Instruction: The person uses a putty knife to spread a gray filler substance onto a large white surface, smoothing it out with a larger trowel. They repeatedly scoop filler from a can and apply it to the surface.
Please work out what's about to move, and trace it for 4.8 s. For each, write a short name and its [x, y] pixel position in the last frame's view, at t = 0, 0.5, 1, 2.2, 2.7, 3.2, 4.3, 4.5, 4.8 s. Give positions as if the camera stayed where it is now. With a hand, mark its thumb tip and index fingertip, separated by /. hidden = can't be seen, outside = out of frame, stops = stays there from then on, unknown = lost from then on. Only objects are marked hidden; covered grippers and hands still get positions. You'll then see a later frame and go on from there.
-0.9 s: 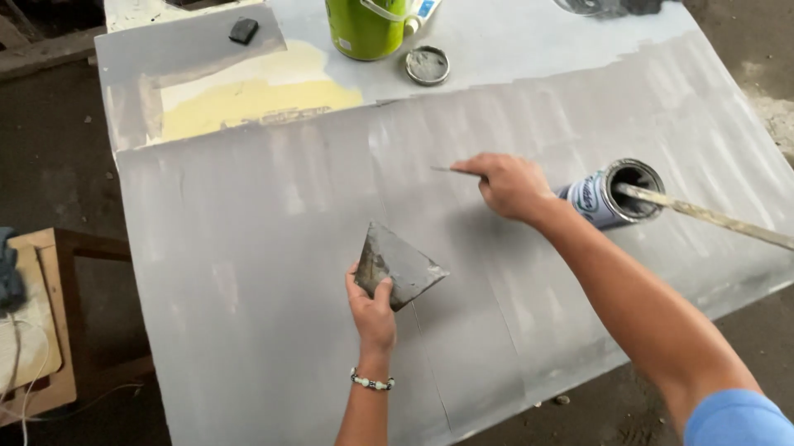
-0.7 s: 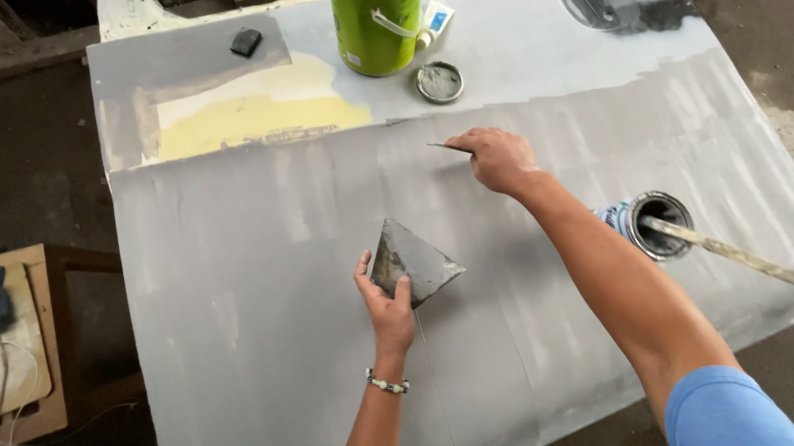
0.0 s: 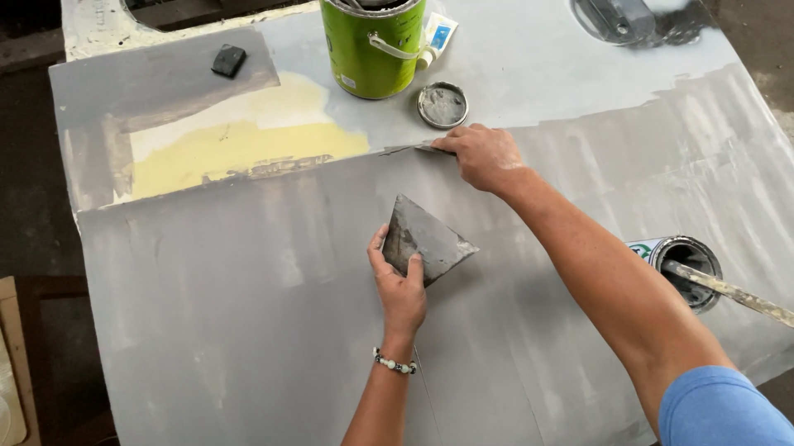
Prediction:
wide triangular metal trowel with gray filler: [423, 242] [426, 252] [436, 296] outside outside outside [713, 226] [579, 281] [489, 327]
small flat putty knife: [433, 149] [437, 154] [460, 213] [553, 439] outside outside [560, 252] [564, 175] [521, 138]
left hand: [416, 254]/[386, 225] [417, 268]/[387, 234] [429, 311]/[399, 276] outside outside outside [683, 241]/[665, 234] [562, 294]/[538, 274] [479, 347]/[459, 332]
right hand: [462, 152]/[436, 144] [465, 158]/[434, 152] [485, 217]/[452, 211] outside/[531, 438] outside outside [585, 258]/[570, 241] [584, 185]/[555, 163] [555, 140]/[516, 137]

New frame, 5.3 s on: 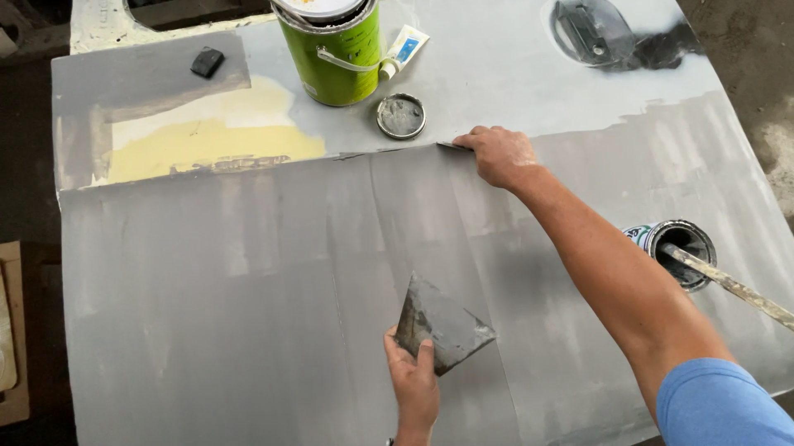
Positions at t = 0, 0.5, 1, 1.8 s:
wide triangular metal trowel with gray filler: [439, 325] [460, 259] [464, 309] [474, 445]
small flat putty knife: [458, 146] [459, 150] [470, 198] [506, 360]
left hand: [426, 342]/[413, 324] [452, 274]/[427, 240] [452, 322]/[427, 286] outside/[435, 421]
right hand: [486, 148]/[456, 143] [483, 157]/[453, 145] [490, 205]/[461, 194] [528, 372]/[496, 357]

